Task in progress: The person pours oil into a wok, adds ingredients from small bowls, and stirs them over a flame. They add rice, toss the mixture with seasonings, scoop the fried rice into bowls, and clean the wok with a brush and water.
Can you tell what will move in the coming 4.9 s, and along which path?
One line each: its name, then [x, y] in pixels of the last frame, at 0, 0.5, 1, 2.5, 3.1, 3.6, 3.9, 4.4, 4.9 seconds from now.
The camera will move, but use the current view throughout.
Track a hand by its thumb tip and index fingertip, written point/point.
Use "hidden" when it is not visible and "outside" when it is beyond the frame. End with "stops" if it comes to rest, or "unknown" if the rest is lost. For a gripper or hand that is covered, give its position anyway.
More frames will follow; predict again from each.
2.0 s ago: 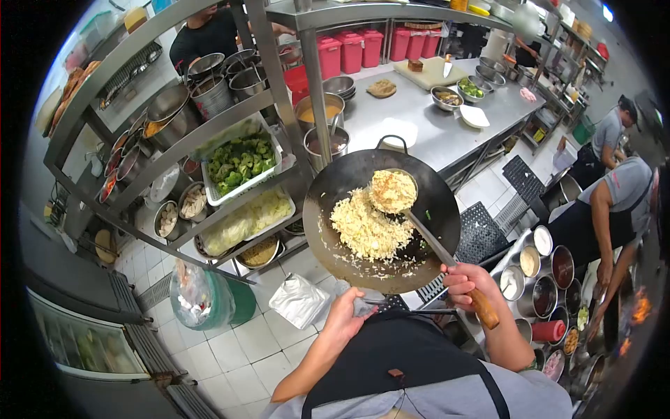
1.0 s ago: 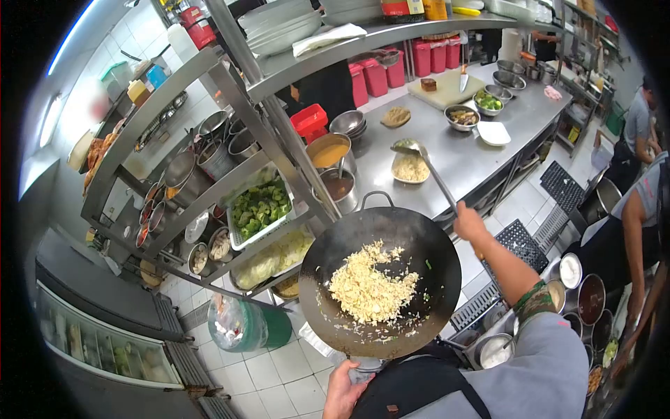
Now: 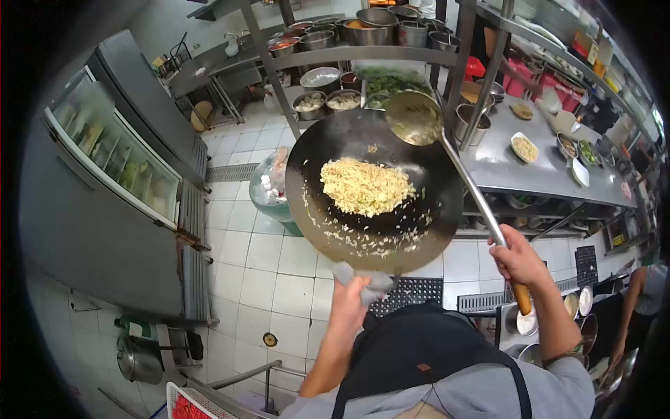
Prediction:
large black wok: [374, 192] [375, 232] [465, 213] [519, 190] [414, 179] [369, 201] [377, 256] [397, 250] [495, 193]
long metal ladle with wooden handle: [468, 183] [426, 271] [498, 260] [575, 150] [474, 199] [436, 249] [462, 248] [572, 154] [560, 153]
gray cloth: [365, 283] [353, 292] [419, 269] [464, 252] [404, 269] [371, 294] [343, 312] [396, 296] [463, 269]
left hand: [366, 280]/[362, 266] [354, 285]/[355, 277] [424, 260]/[425, 256] [468, 244]/[464, 241] [393, 258]/[396, 253] [374, 295]/[359, 282] [342, 301]/[346, 299] [375, 314]/[376, 314] [461, 258]/[455, 264]
right hand: [493, 252]/[494, 245] [448, 293]/[454, 296] [508, 284]/[508, 284] [570, 166]/[569, 167] [504, 261]/[503, 252] [453, 283]/[459, 283] [475, 269]/[486, 276] [566, 174]/[566, 175] [558, 170]/[557, 173]

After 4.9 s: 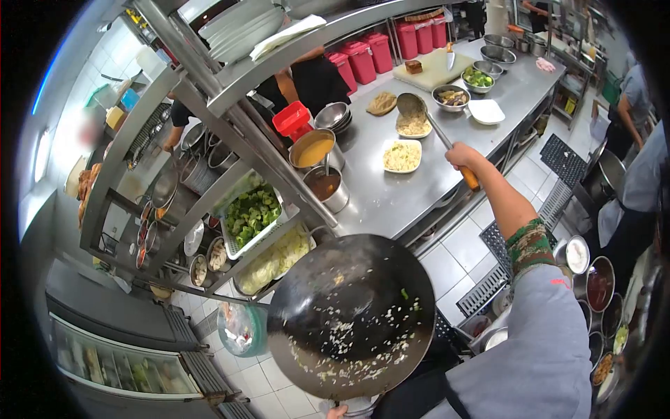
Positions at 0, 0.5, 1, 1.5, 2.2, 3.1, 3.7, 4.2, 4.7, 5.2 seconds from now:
large black wok: [351, 316] [378, 272] [377, 272] [369, 281] outside hidden hidden hidden hidden hidden
long metal ladle with wooden handle: [440, 134] [454, 130] [436, 175] [426, 196] hidden hidden hidden hidden hidden hidden
gray cloth: [354, 406] [366, 362] [357, 361] [331, 355] outside hidden outside outside outside outside
left hand: [340, 406]/[348, 401] [362, 355]/[366, 347] [351, 357]/[357, 350] [319, 357]/[329, 354] outside unknown
right hand: [450, 157]/[451, 161] [458, 154]/[464, 154] [455, 205]/[458, 197] [435, 230]/[441, 241] unknown

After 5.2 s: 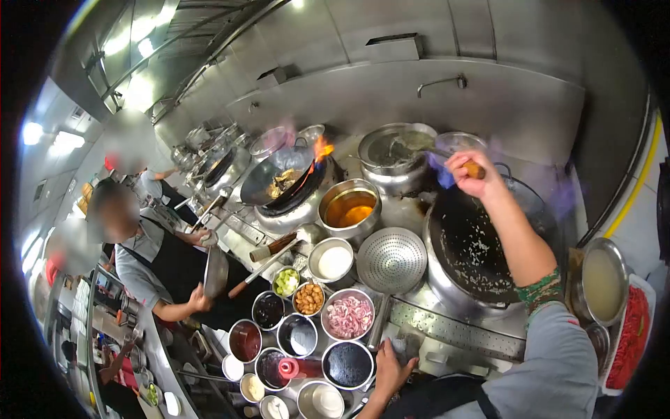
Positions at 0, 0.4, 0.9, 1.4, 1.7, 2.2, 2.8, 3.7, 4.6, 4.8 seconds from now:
long metal ladle with wooden handle: [438, 154] [528, 208] [596, 288] [567, 270] [481, 180] [414, 163] [498, 221] [489, 285] [460, 277] [457, 273]
bamboo wok brush: [542, 344] [542, 344] [542, 344] [542, 344] [542, 344] [542, 344] [542, 344] [566, 335] [516, 265] [513, 253]
left hand: [416, 359]/[386, 339] [421, 365]/[411, 343] [502, 314]/[500, 306] [501, 321]/[501, 306] [461, 363]/[460, 341] [358, 403]/[349, 395] [389, 402]/[386, 391] [446, 317]/[450, 298] [437, 288]/[427, 285] [434, 285]/[426, 280]
right hand: [461, 154]/[462, 155] [549, 220]/[546, 225] [601, 333]/[601, 324] [581, 320]/[577, 306] [497, 214]/[495, 207] [420, 169]/[423, 168] [514, 229]/[512, 228] [529, 375]/[551, 360] [524, 278]/[526, 266] [521, 277]/[523, 268]

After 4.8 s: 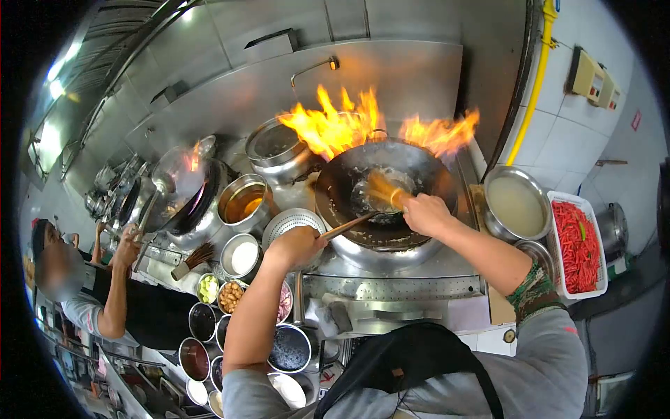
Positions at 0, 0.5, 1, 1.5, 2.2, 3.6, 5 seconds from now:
long metal ladle with wooden handle: [343, 226] [347, 219] [350, 214] [360, 210] [345, 226] [325, 216] [361, 216]
bamboo wok brush: [394, 195] [400, 199] [406, 206] [408, 202] [436, 166] [413, 177] [451, 148]
left hand: [324, 242]/[318, 242] [323, 237]/[317, 232] [325, 234]/[318, 228] [332, 223]/[323, 220] [305, 270]/[301, 262] [311, 265]/[304, 259] [357, 268]/[355, 272]
right hand: [411, 214]/[412, 207] [422, 211]/[418, 206] [427, 213]/[421, 205] [430, 212]/[428, 208] [463, 179]/[457, 184] [447, 209]/[444, 194] [473, 182]/[471, 164]

